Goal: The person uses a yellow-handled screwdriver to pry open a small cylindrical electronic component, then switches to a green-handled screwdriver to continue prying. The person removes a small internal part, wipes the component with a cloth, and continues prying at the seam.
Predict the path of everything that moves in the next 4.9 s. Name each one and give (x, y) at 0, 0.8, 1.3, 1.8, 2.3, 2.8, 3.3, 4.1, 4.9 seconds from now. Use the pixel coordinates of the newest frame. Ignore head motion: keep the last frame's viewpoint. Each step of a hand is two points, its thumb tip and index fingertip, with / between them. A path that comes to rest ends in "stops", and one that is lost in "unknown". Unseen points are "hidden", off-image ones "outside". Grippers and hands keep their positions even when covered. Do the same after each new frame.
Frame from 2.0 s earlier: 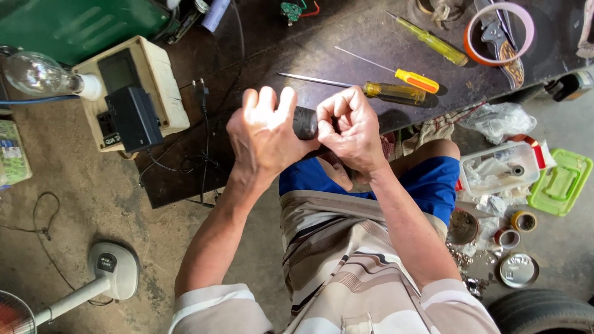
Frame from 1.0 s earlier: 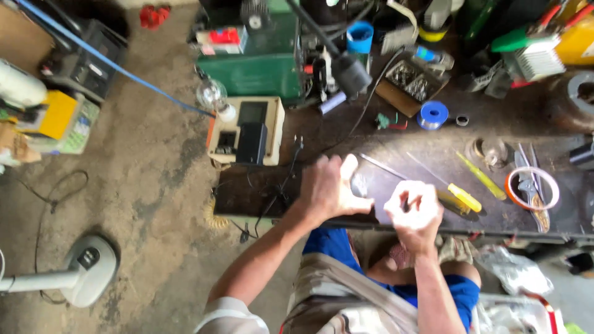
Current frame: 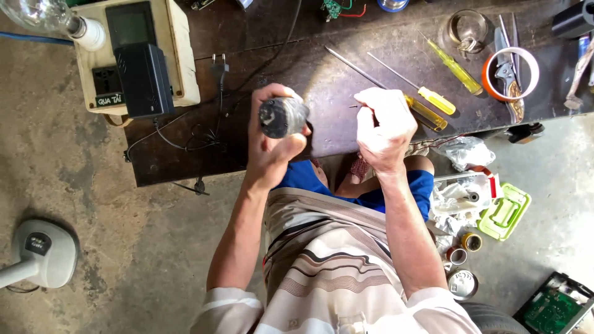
small dark cylindrical component: (282, 116) (354, 56) (351, 57) (327, 95) (328, 108) (327, 85) stops
left hand: (309, 133)/(290, 92) (383, 108)/(352, 65) (381, 114)/(346, 58) (223, 76)/(234, 38) unknown
right hand: (370, 99)/(356, 96) (332, 73)/(360, 15) (322, 72)/outside (320, 121)/(335, 82) (317, 128)/(329, 88) (377, 118)/(417, 45) (380, 159)/(419, 118) (389, 43)/outside outside

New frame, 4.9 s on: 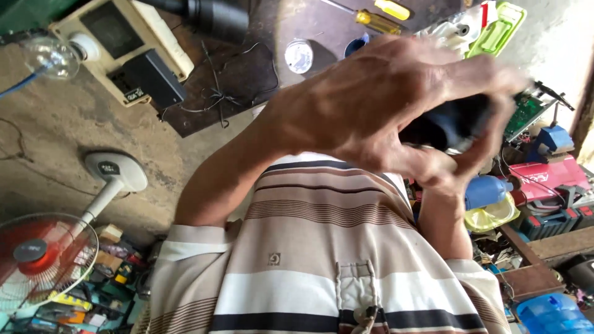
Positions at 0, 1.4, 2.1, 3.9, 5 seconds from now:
black headlamp with blue-patterned strap: (445, 123) (340, 79) (340, 78) hidden hidden
left hand: (461, 169)/(492, 123) (309, 70)/(298, 45) (309, 74)/(293, 42) (311, 76)/(295, 39) (303, 79)/(297, 65)
right hand: (422, 137)/(462, 97) (317, 108)/(370, 79) (316, 108)/(370, 78) (338, 17)/(335, 24) (291, 63)/(288, 65)

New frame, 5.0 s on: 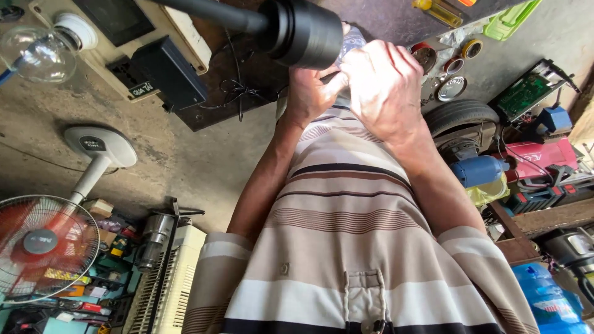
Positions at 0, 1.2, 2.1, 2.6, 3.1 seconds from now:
screwdriver with translucent yellow and black handle: (425, 5) (425, 5) (425, 5) (463, 77) (367, 174)
left hand: (349, 73)/(344, 55) (353, 70)/(350, 62) (365, 77)/(354, 51) (366, 76)/(355, 63) (359, 74)/(344, 57)
right hand: (355, 65)/(349, 66) (349, 58)/(354, 65) (432, 26)/(457, 13) (487, 94)/(506, 85) (461, 154)/(503, 157)

